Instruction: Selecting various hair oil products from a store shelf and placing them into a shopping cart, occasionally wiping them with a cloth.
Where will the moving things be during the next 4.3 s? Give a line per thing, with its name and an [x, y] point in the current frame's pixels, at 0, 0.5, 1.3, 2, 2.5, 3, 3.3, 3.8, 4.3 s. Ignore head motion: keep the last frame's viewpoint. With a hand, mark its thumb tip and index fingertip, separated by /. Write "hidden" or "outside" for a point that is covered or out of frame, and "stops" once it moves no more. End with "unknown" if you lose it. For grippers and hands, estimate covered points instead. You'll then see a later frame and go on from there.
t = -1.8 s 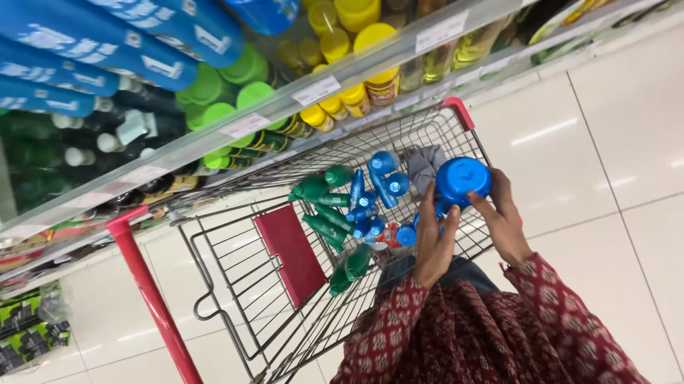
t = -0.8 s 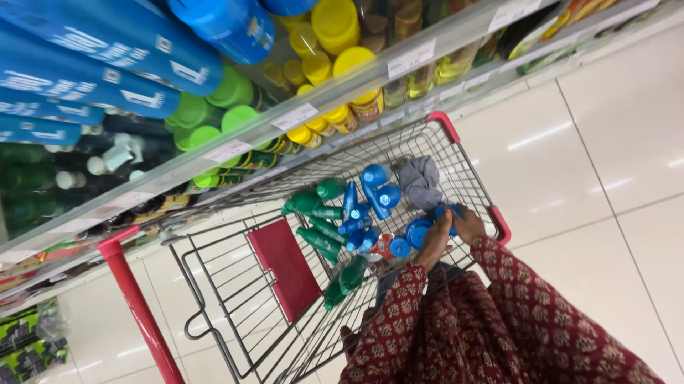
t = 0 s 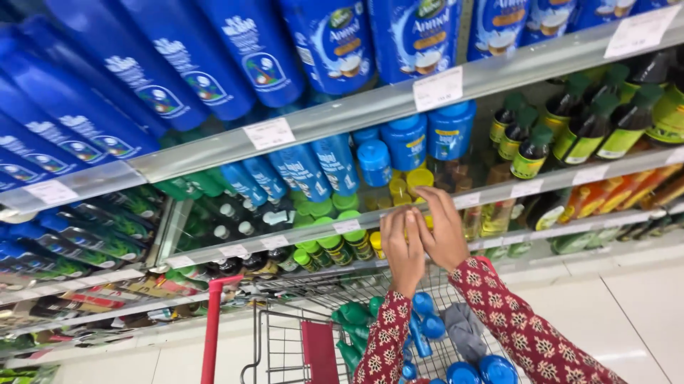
small blue oil jar: [374, 162] [374, 162] [379, 167] [411, 274] [420, 368] [422, 383] outside outside [420, 355]
left hand: [414, 217]/[417, 210] [389, 185]/[373, 179] [397, 178]/[368, 173] [434, 308]/[404, 274] outside/[417, 380] outside outside outside [416, 346]/[419, 338]
right hand: [417, 212]/[416, 191] [393, 186]/[398, 158] [396, 181]/[405, 155] [424, 313]/[443, 271] outside/[440, 364] outside/[431, 371] outside/[435, 380] outside [425, 340]/[417, 325]

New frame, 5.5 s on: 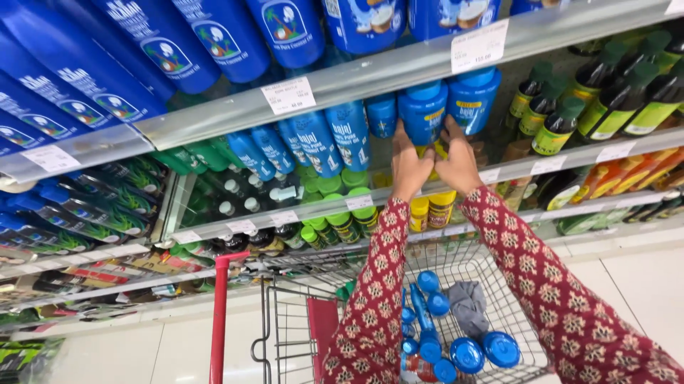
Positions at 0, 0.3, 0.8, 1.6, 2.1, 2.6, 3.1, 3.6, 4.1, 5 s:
medium blue oil jar: [422, 112] [419, 120] [434, 158] [462, 332] [452, 351] [447, 345] [459, 318] stops
large blue oil jar: [471, 99] [471, 99] [471, 99] [471, 99] [471, 99] [471, 99] [471, 99] [487, 87] [510, 105] [487, 314]
left hand: [431, 146]/[395, 116] [415, 150]/[380, 126] [442, 196]/[395, 160] [462, 349]/[445, 329] [449, 350]/[437, 346] [445, 354]/[441, 348] [466, 246]/[467, 237] [487, 101]/[447, 85] [493, 146]/[450, 118] [481, 335]/[463, 325]
right hand: [434, 154]/[448, 115] [448, 155]/[453, 114] [456, 203]/[466, 149] [484, 365]/[481, 325] [461, 380]/[468, 345] [461, 377]/[467, 347] [484, 238]/[484, 220] [484, 109]/[516, 74] [472, 154]/[522, 105] [476, 349]/[502, 320]

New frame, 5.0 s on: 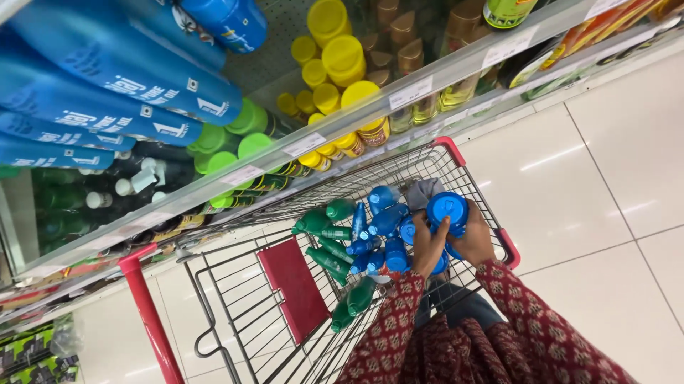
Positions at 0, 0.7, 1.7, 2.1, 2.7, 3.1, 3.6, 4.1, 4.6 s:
large blue oil jar: [447, 212] [437, 204] [412, 183] stops
grey cloth: [422, 193] [422, 193] [389, 187] [383, 179] [362, 188] outside outside outside [276, 37]
left hand: [447, 220]/[430, 212] [441, 230]/[429, 219] [387, 244]/[387, 243] [395, 227]/[389, 222] [376, 217]/[358, 213] [313, 62]/[278, 27] [326, 34]/outside [353, 46]/[359, 4] [302, 78]/[291, 55]
right hand: [445, 231]/[468, 198] [441, 230]/[453, 198] [406, 191]/[407, 189] [410, 178]/[408, 176] [420, 153]/[417, 149] [359, 7]/outside outside outside [311, 51]/[293, 5]

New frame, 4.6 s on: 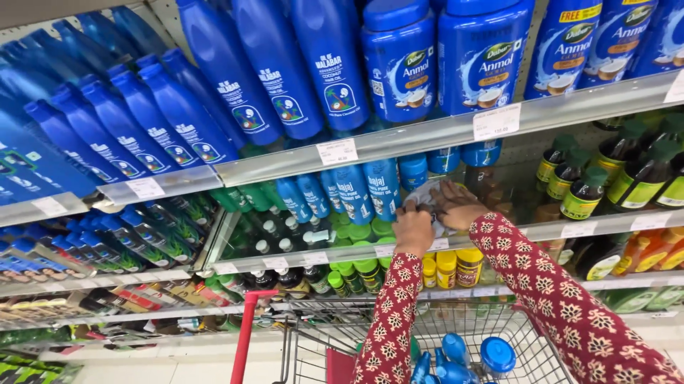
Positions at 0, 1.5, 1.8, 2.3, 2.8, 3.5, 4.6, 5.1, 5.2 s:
grey cloth: [430, 201] [326, 235] [304, 245] [264, 235] [252, 240] [293, 244] [478, 216] [503, 226] [497, 230]
left hand: [429, 228]/[426, 213] [298, 258]/[305, 244] [273, 255]/[283, 249] [235, 245]/[246, 234] [223, 257]/[223, 250] [270, 251]/[264, 248] [460, 231]/[460, 222] [486, 236]/[491, 222] [479, 254]/[488, 232]
right hand: [436, 216]/[433, 189] [314, 261]/[320, 237] [292, 271]/[300, 245] [247, 261]/[255, 231] [229, 265]/[237, 239] [279, 268]/[288, 249] [486, 229]/[486, 221] [519, 234]/[514, 219] [504, 246]/[501, 226]

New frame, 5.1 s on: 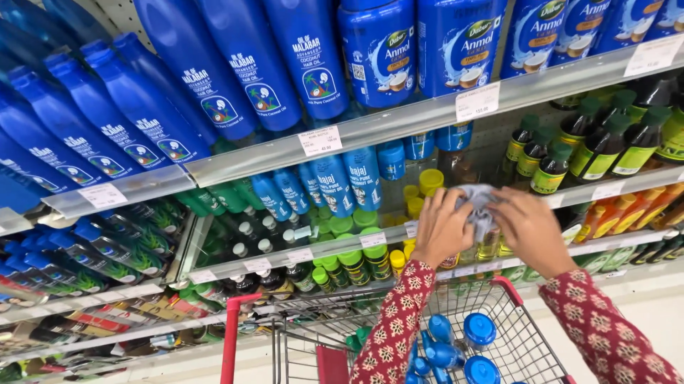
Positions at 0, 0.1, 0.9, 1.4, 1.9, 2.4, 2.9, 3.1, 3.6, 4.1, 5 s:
large blue oil jar: outside outside outside outside outside outside outside outside outside outside [522, 341]
grey cloth: [478, 208] [472, 212] [334, 263] [242, 284] [231, 288] [334, 350] outside [500, 376] [489, 339] stops
left hand: [466, 219]/[470, 205] [459, 237]/[467, 215] [309, 272]/[315, 262] [219, 290]/[223, 279] [207, 290]/[214, 283] [309, 372]/[315, 361] outside [479, 375]/[474, 363] outside outside [472, 340]/[467, 336]
right hand: [496, 214]/[491, 201] [483, 227]/[479, 209] [339, 266]/[333, 253] [252, 274]/[246, 265] [236, 279]/[235, 275] [350, 346]/[340, 338] outside outside outside outside outside/[519, 369]

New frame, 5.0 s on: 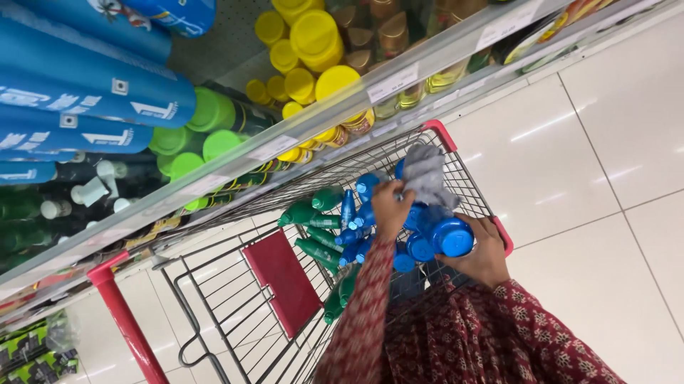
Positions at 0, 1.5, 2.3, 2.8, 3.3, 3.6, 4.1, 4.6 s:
large blue oil jar: [449, 235] [407, 298] [413, 296] [408, 304] [402, 300] [400, 296] [399, 224] [400, 11]
grey cloth: [426, 176] [377, 276] [371, 280] [377, 282] [425, 333] [393, 318] [402, 280] hidden
left hand: [409, 191]/[404, 187] [405, 308]/[396, 296] [400, 320]/[393, 300] [366, 298]/[383, 279] [373, 286]/[395, 276] [378, 292]/[377, 273] [416, 257]/[365, 207] [411, 81]/outside
right hand: [438, 257]/[457, 214] [394, 310]/[389, 275] [405, 312]/[405, 265] [403, 337]/[403, 268] [396, 337]/[401, 260] [397, 328]/[395, 261] [388, 275]/[405, 179] [392, 97]/outside

